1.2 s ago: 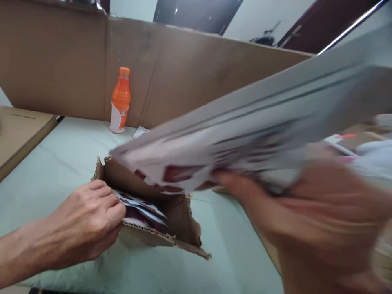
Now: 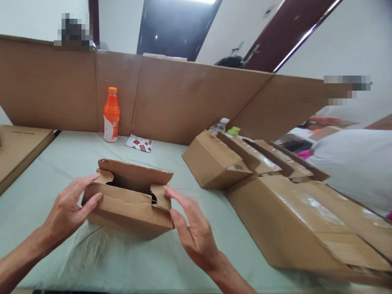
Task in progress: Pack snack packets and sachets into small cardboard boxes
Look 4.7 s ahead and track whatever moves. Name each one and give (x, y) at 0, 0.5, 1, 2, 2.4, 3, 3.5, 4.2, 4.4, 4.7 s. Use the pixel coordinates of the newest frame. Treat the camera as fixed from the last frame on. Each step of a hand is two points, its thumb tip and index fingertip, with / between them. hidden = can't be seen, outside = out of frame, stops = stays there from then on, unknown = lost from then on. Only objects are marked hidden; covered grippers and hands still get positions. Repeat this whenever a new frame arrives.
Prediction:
small cardboard box with torn edges: (132, 202) (130, 204) (119, 200) (249, 204) (245, 203) stops
left hand: (97, 192)/(99, 177) (101, 197)/(112, 180) (92, 211)/(102, 189) (220, 250)/(227, 227) outside/(204, 279) (126, 208)/(129, 195) (125, 214)/(132, 198) (122, 208)/(129, 195) (123, 204)/(127, 192) (123, 199)/(126, 189)
right hand: (171, 210)/(164, 189) (157, 245)/(148, 198) (148, 223)/(144, 189) (261, 232)/(304, 219) (200, 265)/(191, 250) (161, 188)/(160, 179) (141, 150)/(143, 146) (141, 160)/(142, 153) (147, 183)/(146, 173) (190, 229)/(181, 215)

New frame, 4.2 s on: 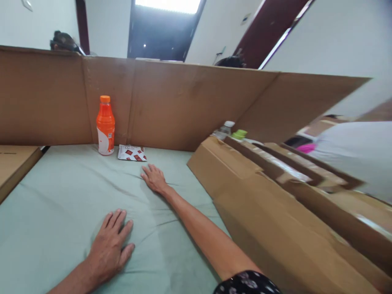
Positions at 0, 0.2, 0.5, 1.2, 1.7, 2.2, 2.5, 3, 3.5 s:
small cardboard box with torn edges: (276, 237) (276, 237) (276, 237) (276, 237) (277, 231) (278, 234) (273, 279) (184, 290) (168, 253)
bunch of pink snack packet and sachets: hidden hidden hidden hidden hidden hidden hidden (159, 259) (154, 127)
left hand: (125, 243)/(132, 223) (126, 237)/(130, 220) (126, 232)/(128, 216) outside/(245, 276) outside outside/(245, 286) (193, 260)/(178, 209) outside/(119, 218) (104, 285)/(101, 215)
right hand: (142, 175)/(142, 166) (152, 204)/(149, 191) (222, 282)/(204, 257) outside/(354, 244) (292, 241)/(282, 227) (282, 233)/(285, 237) (271, 269)/(272, 276) (192, 266)/(187, 279) (176, 127)/(176, 130)

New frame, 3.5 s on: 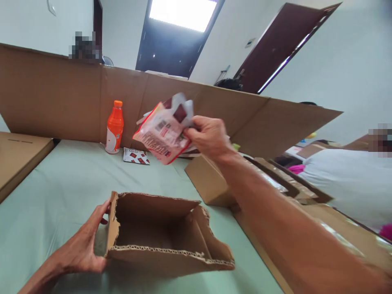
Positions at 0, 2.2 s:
bunch of pink snack packet and sachets: (164, 131) (148, 157)
small cardboard box: (208, 181) (222, 183)
left hand: (111, 253)/(112, 198) (90, 193)/(84, 171)
right hand: (182, 132)/(182, 135) (208, 179)/(209, 176)

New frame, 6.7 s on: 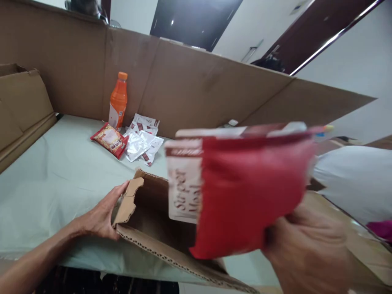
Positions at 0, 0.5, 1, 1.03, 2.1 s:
small taped cardboard box: (165, 225) (137, 215) (49, 125) (51, 126) hidden
red snack packet bunched with sachets: hidden (143, 138) (136, 149) stops
left hand: (131, 240)/(130, 180) (90, 247)/(82, 187) (52, 139)/(8, 122) (54, 135)/(13, 120) (106, 137)/(103, 132)

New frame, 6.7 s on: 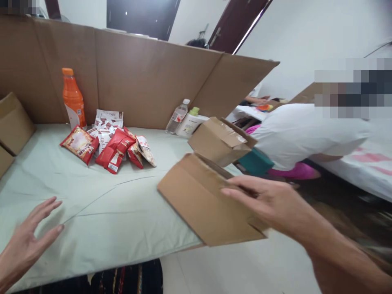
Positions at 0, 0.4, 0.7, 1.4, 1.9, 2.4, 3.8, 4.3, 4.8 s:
small cardboard box with long flaps: (208, 200) (129, 249) (141, 222) (135, 232) (141, 220) (145, 221) (138, 209) hidden hidden
red and yellow snack packet: (80, 144) (80, 144) (80, 144) (80, 144) (80, 144) (80, 144) (80, 144) (72, 146) (86, 191)
purple and white tissue pack: hidden (151, 223) (151, 223) (147, 224) (159, 121) (135, 132) stops
purple and white tissue pack: hidden (118, 219) (118, 219) (118, 219) (118, 219) (118, 219) (116, 131) (115, 127) (115, 127)
left hand: (60, 222)/(62, 204) (95, 266)/(87, 191) (97, 263)/(94, 189) (101, 256)/(94, 192) (96, 272)/(91, 202) (98, 266)/(93, 202) (104, 268)/(92, 203) unknown
right hand: (224, 185)/(225, 193) (155, 272)/(150, 284) (157, 227)/(141, 203) (147, 234)/(136, 224) (161, 110)/(169, 113) (130, 121)/(133, 125) (125, 138)/(121, 129) (93, 156)/(88, 157) (101, 187)/(96, 191)

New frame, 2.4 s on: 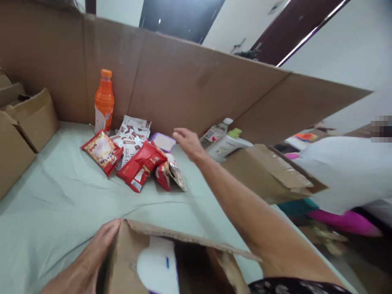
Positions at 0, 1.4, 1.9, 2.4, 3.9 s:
small cardboard box with long flaps: (178, 263) (174, 249) hidden hidden hidden
red and yellow snack packet: (103, 152) (103, 152) (95, 147) (105, 205) (127, 187)
purple and white tissue pack: (158, 265) (146, 138) (146, 133) stops
right hand: (169, 130)/(168, 134) (154, 148)/(150, 136) (116, 162)/(110, 162) (126, 205)/(118, 208) (192, 191)/(177, 180)

